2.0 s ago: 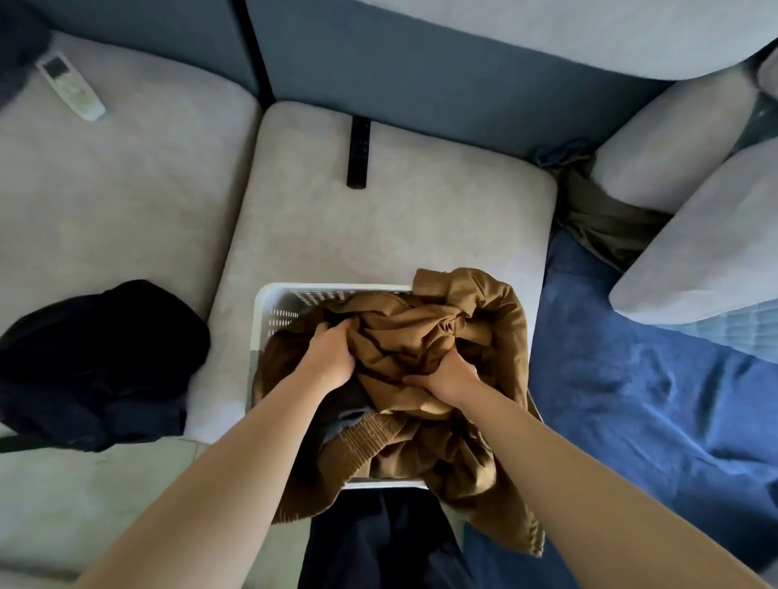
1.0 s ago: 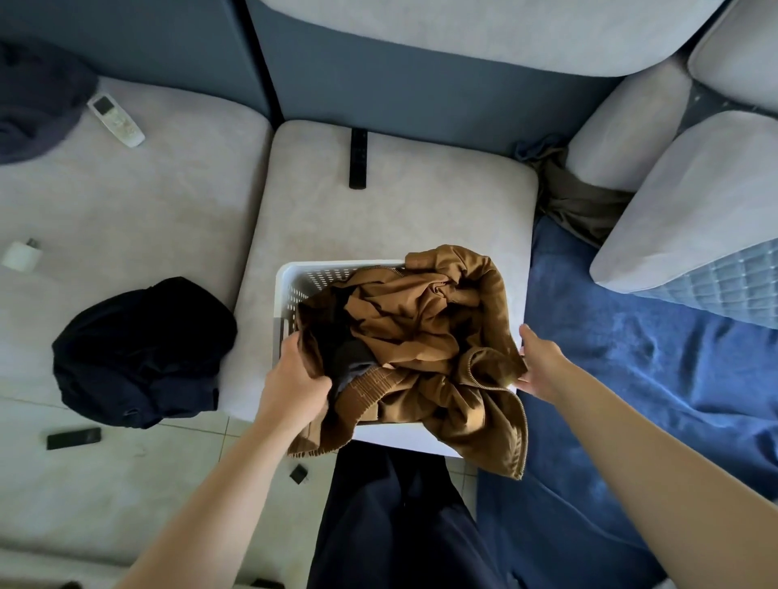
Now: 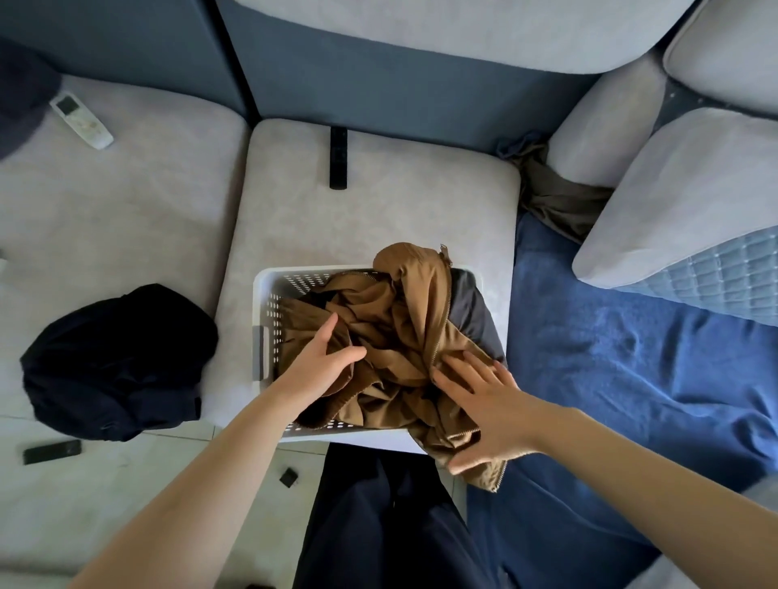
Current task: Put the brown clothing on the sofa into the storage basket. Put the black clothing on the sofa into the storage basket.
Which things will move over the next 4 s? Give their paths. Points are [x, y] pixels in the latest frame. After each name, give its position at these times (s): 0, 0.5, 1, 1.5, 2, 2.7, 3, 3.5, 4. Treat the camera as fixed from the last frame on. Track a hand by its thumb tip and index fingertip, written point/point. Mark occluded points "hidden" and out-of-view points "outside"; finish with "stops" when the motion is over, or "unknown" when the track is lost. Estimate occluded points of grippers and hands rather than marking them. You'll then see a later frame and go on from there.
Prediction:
brown zippered jacket: [389, 352] [384, 346] [375, 343] [370, 342] [393, 311] stops
black garment: [119, 362] [119, 362] [119, 362] [119, 362] [119, 362] [119, 362] [126, 367] [131, 383] [123, 373]
left hand: [368, 346]/[342, 314] [367, 398]/[361, 317] [372, 370]/[368, 311] [354, 378]/[338, 330] [179, 397]/[179, 375] [103, 408]/[39, 363] [119, 396]/[69, 358] [109, 405]/[102, 392] [110, 398]/[73, 389]
right hand: [448, 461]/[431, 364] [428, 385]/[421, 310] [416, 357]/[397, 314] [393, 352]/[386, 341] [222, 340]/[211, 326] [127, 386]/[135, 319] [130, 396]/[133, 325] [141, 386]/[137, 373] [130, 385]/[129, 351]

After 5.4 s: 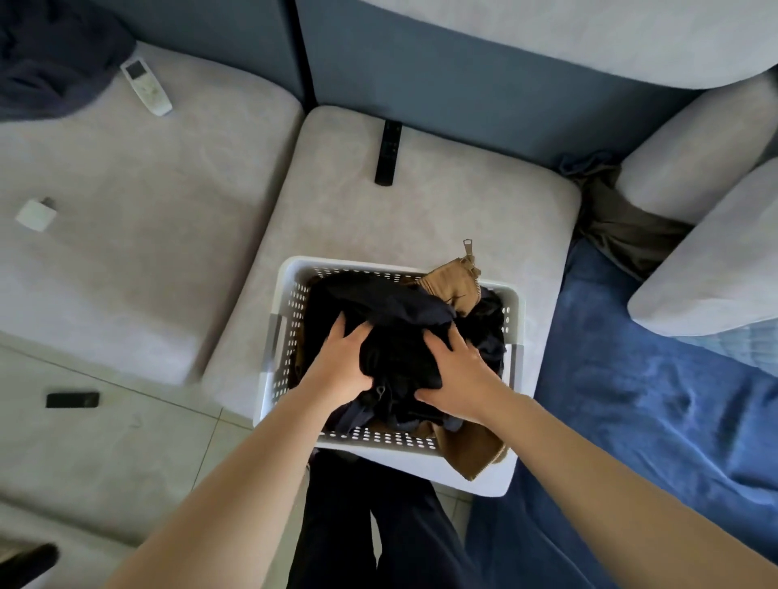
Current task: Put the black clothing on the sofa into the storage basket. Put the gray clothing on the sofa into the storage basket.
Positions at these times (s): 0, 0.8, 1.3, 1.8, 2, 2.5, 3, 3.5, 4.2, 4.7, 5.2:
white perforated storage basket: [395, 358] [394, 359] [369, 375] [232, 407] [157, 413] outside outside outside [29, 132] [71, 154] [68, 164]
brown zippered jacket: [452, 289] [453, 283] [419, 280] [219, 267] [99, 264] outside outside outside outside [7, 7] [12, 19]
black garment: [395, 350] [392, 351] [369, 365] [245, 389] [174, 394] outside outside outside [46, 129] [82, 153] [78, 161]
left hand: [369, 375]/[375, 311] [275, 321]/[285, 334] [230, 350]/[240, 373] [20, 451]/[47, 471] outside outside outside outside outside outside outside
right hand: [412, 396]/[420, 326] [520, 354]/[514, 371] [505, 343]/[494, 362] [379, 304]/[381, 333] [291, 283]/[298, 314] [9, 256]/[14, 282] outside outside [72, 76]/[70, 84] [123, 117]/[111, 122] [136, 134]/[125, 144]

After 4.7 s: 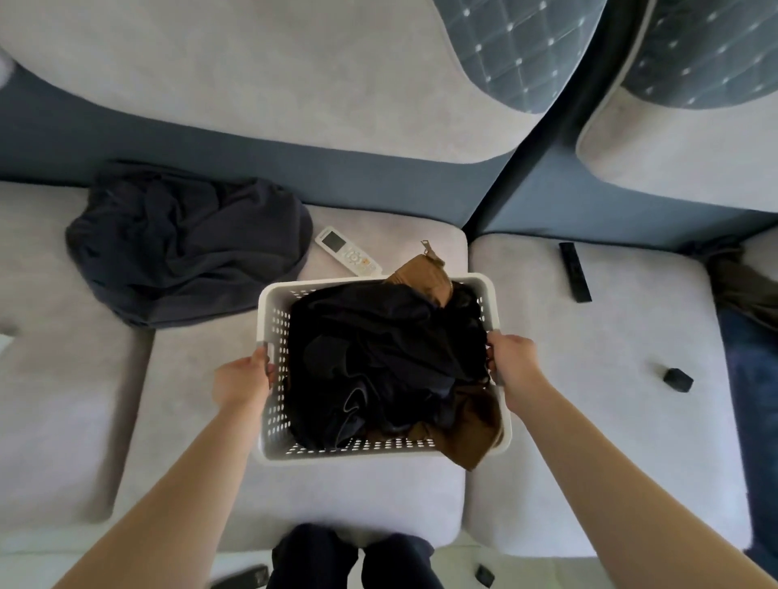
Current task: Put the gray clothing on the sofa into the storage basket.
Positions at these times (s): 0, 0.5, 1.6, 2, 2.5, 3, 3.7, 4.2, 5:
white perforated storage basket: [382, 367] [361, 373] [360, 363] stops
brown zippered jacket: [423, 278] [402, 279] hidden hidden hidden [458, 465] stops
black garment: [379, 359] [359, 363] stops
purplish-gray garment: [188, 245] [188, 245] [188, 245] [201, 247] [204, 251] [170, 241] [352, 328] [458, 395] [384, 368]
left hand: [263, 340]/[275, 366] [243, 343]/[256, 363] [184, 295]/[156, 224] [172, 276]/[146, 208] [160, 274]/[162, 260] [122, 255]/[114, 236] [210, 360]/[173, 319] [382, 386]/[363, 345] [340, 416]/[320, 328]
right hand: [490, 338]/[488, 348] [469, 341]/[458, 352] [247, 281]/[239, 221] [260, 277]/[231, 215] [245, 271]/[256, 267] [212, 218]/[198, 210] [500, 283]/[468, 230] [611, 347]/[597, 323] [385, 433]/[390, 361]

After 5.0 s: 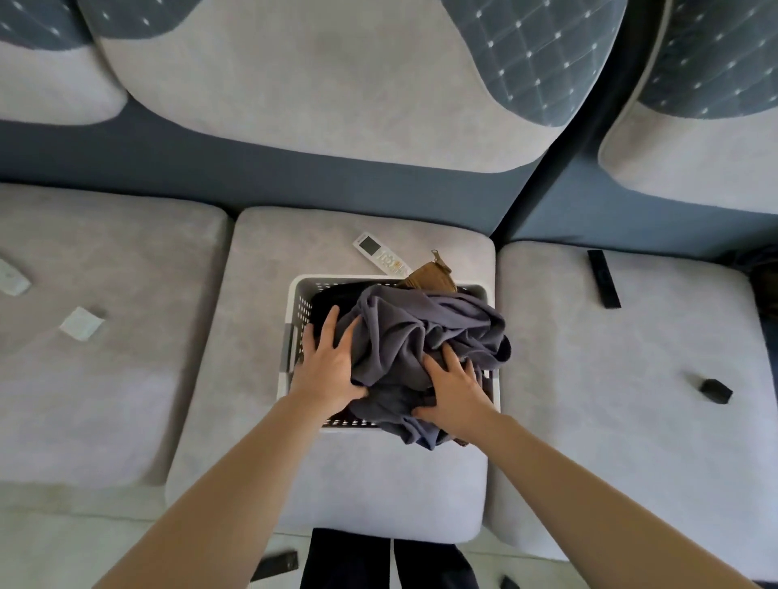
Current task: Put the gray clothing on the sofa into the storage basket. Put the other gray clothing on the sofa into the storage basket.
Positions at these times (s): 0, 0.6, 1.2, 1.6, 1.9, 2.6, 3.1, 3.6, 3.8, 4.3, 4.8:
white perforated storage basket: [389, 355] [389, 355] [391, 360] [393, 361] [392, 364] [341, 456] [290, 519] outside outside outside outside
brown zippered jacket: [430, 279] [430, 279] [429, 279] [430, 280] [428, 285] [362, 360] [268, 397] [25, 461] outside outside outside
black garment: [331, 304] [331, 304] [325, 409] [323, 408] [323, 414] [247, 551] outside outside outside outside outside
purplish-gray garment: [411, 355] [397, 351] [393, 356] [394, 357] [390, 364] [326, 470] [249, 584] outside outside outside outside
left hand: [371, 392]/[355, 314] [346, 368]/[325, 316] [298, 341]/[291, 340] [302, 345]/[303, 350] [301, 353]/[303, 357] [211, 465]/[212, 469] outside outside outside outside outside
right hand: [410, 410]/[417, 347] [420, 380]/[425, 334] [498, 346]/[493, 363] [486, 351]/[491, 349] [487, 361]/[486, 359] [439, 441]/[441, 445] [409, 480]/[420, 509] [245, 508]/[247, 524] [133, 506]/[130, 534] outside outside

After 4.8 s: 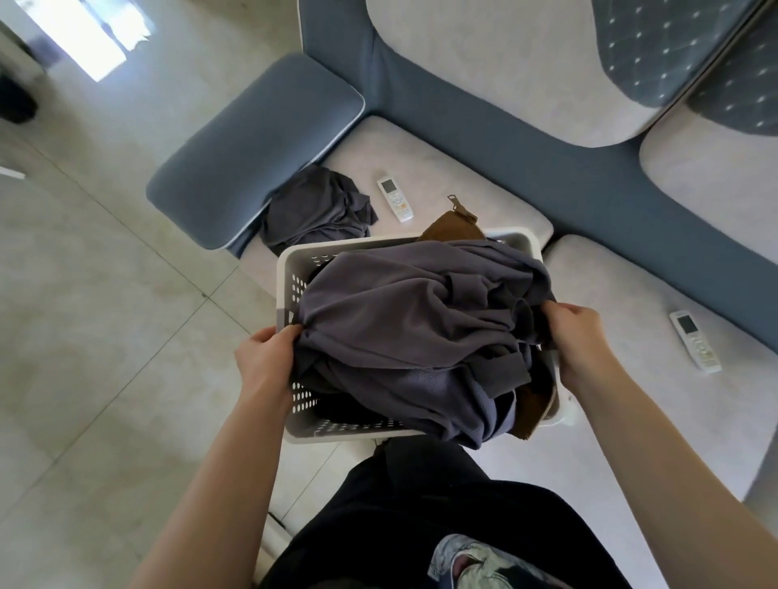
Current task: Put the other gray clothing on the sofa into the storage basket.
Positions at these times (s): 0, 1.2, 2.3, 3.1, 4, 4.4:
white perforated storage basket: [417, 338] [386, 322] [400, 299] stops
brown zippered jacket: [452, 228] [454, 286] [462, 271] [422, 371] stops
black garment: [340, 409] [314, 311] [337, 284] hidden hidden hidden
purplish-gray garment: [421, 333] [383, 308] [397, 280] [377, 315] stops
dark gray garment: [316, 210] [316, 210] [316, 210] [316, 210] [312, 211] [296, 180]
left hand: [301, 329]/[300, 328] [327, 264]/[330, 259] [342, 241]/[346, 243] [296, 218]/[297, 188] [297, 225]/[301, 210] [279, 199]/[285, 185]
right hand: [538, 309]/[533, 316] [462, 349]/[459, 351] [480, 290]/[489, 282] [336, 186]/[356, 195] [315, 200]/[326, 206] [299, 159]/[304, 164]

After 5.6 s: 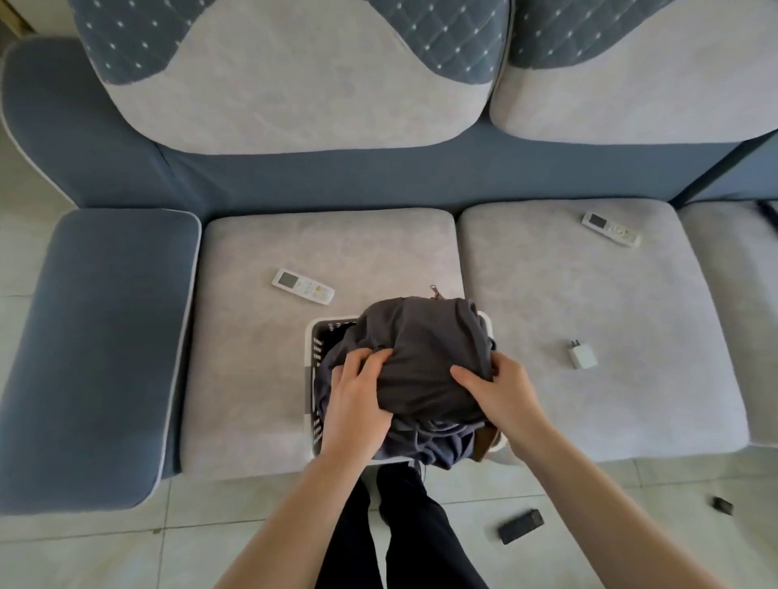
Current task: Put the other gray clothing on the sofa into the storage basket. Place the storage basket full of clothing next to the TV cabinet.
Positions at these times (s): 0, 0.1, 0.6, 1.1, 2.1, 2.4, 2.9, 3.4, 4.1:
white perforated storage basket: [404, 389] [404, 389] [404, 389] [404, 389] [402, 388] [411, 394] [432, 414] [345, 424] [186, 531]
brown zippered jacket: [485, 442] [485, 442] [485, 442] [485, 442] [484, 445] [498, 461] [524, 525] [463, 543] [368, 469]
purplish-gray garment: [419, 443] [419, 443] [419, 443] [419, 443] [400, 450] [407, 464] [440, 516] [350, 569] outside
dark gray garment: [423, 358] [431, 358] [418, 358] [421, 355] [404, 366] [412, 369] [441, 381] [351, 393] [150, 500]
left hand: [387, 398]/[388, 350] [406, 398]/[403, 345] [391, 386]/[407, 335] [389, 411]/[379, 333] [318, 389]/[321, 393] [322, 388]/[323, 395] [319, 377]/[327, 385] [198, 373]/[200, 413] outside
right hand: [449, 367]/[463, 363] [462, 369]/[478, 358] [445, 371]/[464, 346] [480, 355]/[494, 350] [484, 367]/[485, 373] [498, 372]/[496, 378] [546, 410]/[545, 414] [476, 416]/[480, 425] [262, 387]/[257, 392]

